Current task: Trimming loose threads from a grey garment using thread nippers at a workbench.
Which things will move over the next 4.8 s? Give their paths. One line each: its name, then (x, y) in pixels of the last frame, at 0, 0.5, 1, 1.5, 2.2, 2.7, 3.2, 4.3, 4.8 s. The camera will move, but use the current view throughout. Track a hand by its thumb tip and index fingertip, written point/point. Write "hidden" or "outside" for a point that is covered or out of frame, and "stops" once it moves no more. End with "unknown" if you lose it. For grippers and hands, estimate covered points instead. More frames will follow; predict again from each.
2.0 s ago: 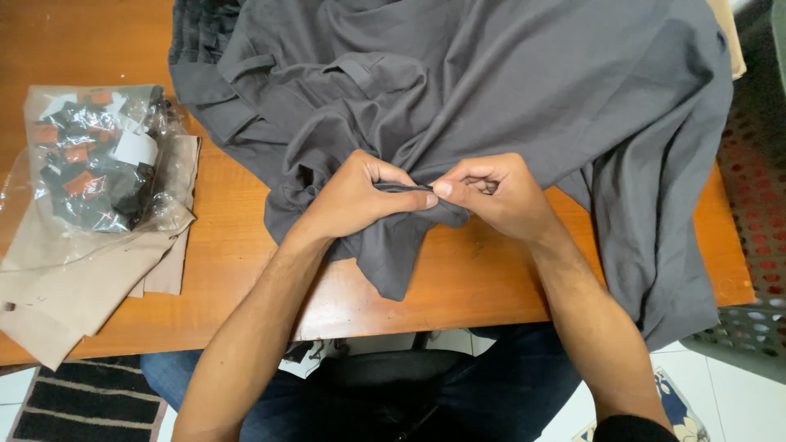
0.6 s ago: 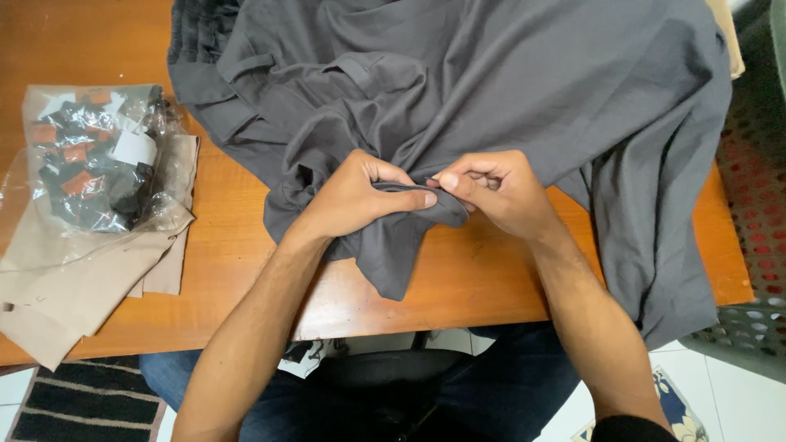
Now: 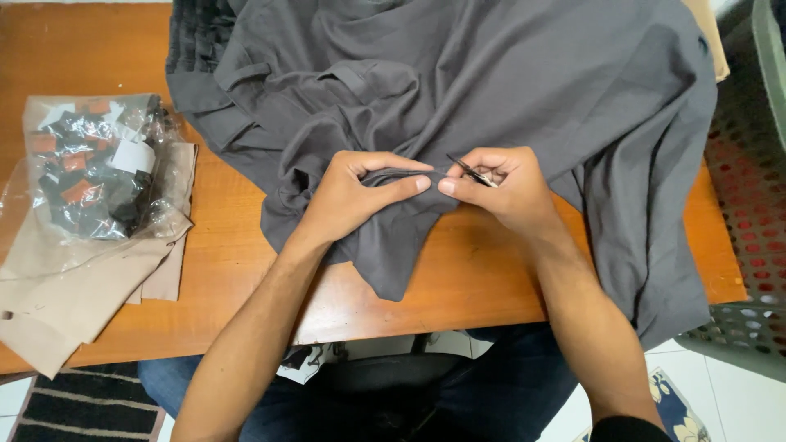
left hand: (429, 184)/(432, 167) (426, 186)/(430, 179) (427, 184)/(428, 178) (426, 184)/(425, 180) (425, 183)/(423, 179) (423, 183)/(422, 179) (425, 187)/(424, 184) (420, 190)/(417, 194) (418, 191)/(415, 194)
right hand: (447, 185)/(449, 178) (445, 180)/(438, 178) (446, 170)/(438, 184) (443, 168)/(438, 185) (447, 167)/(442, 184) (444, 167)/(439, 185) (442, 170)/(437, 186) stops

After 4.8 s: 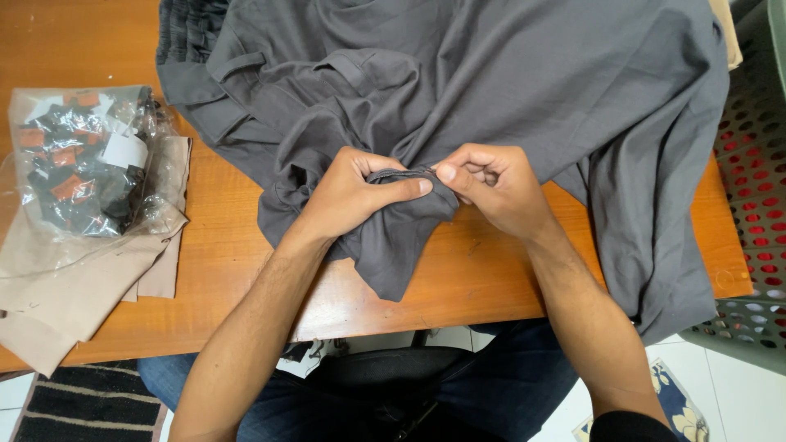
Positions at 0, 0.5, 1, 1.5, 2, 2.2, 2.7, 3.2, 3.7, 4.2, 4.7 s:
black thread nippers: (481, 173) (479, 176) (478, 172) (512, 135) (527, 121) (534, 123) (541, 135) (543, 137) (475, 162) (472, 170) (464, 176)
left hand: (419, 185)/(416, 188) (428, 193)/(423, 194) (429, 188)/(426, 187) (399, 171)/(392, 153) (388, 190)/(396, 169) (379, 177)/(382, 150) (373, 152)/(381, 144) (416, 186)/(403, 176) (420, 195)/(413, 184) (427, 203)/(422, 191) (420, 198)/(417, 190)
right hand: (441, 169)/(434, 180) (436, 172)/(431, 184) (432, 179)/(427, 174) (482, 142)/(486, 148) (500, 130)/(505, 140) (504, 130)/(508, 140) (505, 139)/(515, 148) (480, 153)/(486, 133) (435, 188)/(441, 180) (442, 198)/(441, 192) (441, 178)/(430, 175)

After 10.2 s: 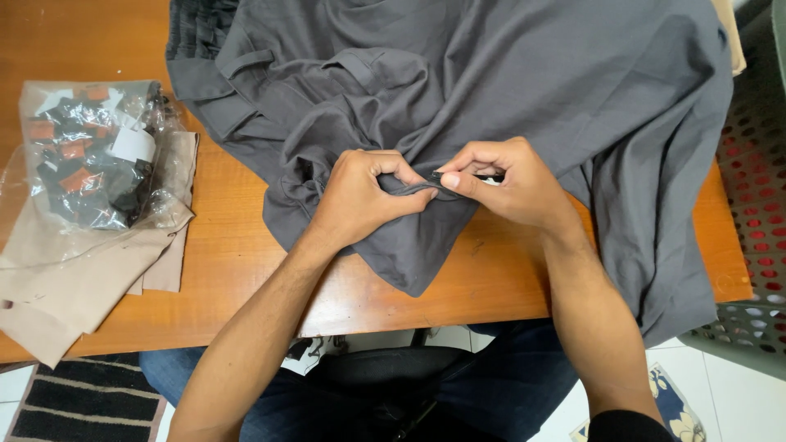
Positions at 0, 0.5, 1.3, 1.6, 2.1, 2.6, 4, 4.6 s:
grey garment: (473, 119) (472, 119) (472, 120) (471, 119) (473, 123) (486, 127) (492, 130) (484, 127)
black thread nippers: (476, 177) (471, 180) (469, 183) (467, 185) (516, 143) (517, 128) (617, 118) (516, 139)
left hand: (429, 192)/(426, 190) (430, 193)/(426, 188) (431, 199)/(425, 193) (432, 202)/(426, 194) (429, 181)/(420, 195) (382, 133)/(372, 175) (388, 270)/(379, 162) (401, 142)/(383, 180)
right hand: (441, 179)/(436, 177) (435, 184)/(432, 181) (435, 189)/(431, 187) (435, 186)/(432, 188) (485, 142)/(488, 152) (472, 166)/(513, 142) (546, 128)/(590, 123) (475, 176)/(506, 156)

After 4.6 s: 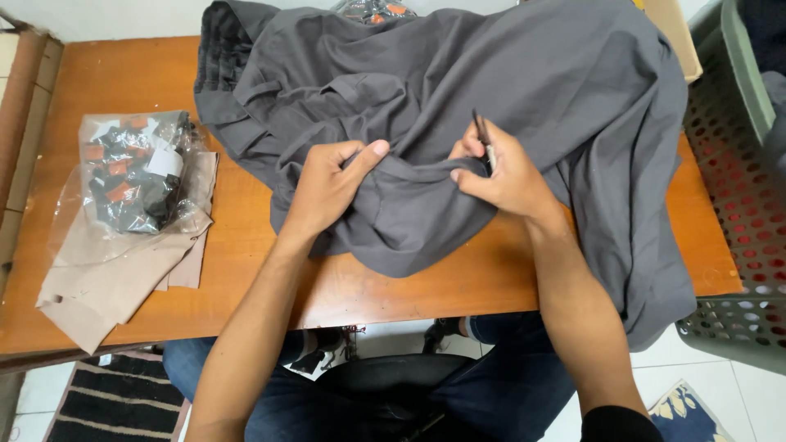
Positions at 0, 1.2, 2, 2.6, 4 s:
grey garment: (454, 133) (451, 135) (452, 135) (454, 131) (438, 136)
black thread nippers: (485, 142) (463, 151) (472, 145) (533, 114) (513, 125)
left hand: (383, 148)/(369, 182) (404, 219)/(397, 202) (384, 236)/(369, 202) (324, 212)/(282, 143) (296, 178)/(307, 144)
right hand: (452, 177)/(476, 157) (418, 192)/(452, 166) (422, 178)/(462, 155) (483, 134)/(519, 124) (447, 138)/(491, 140)

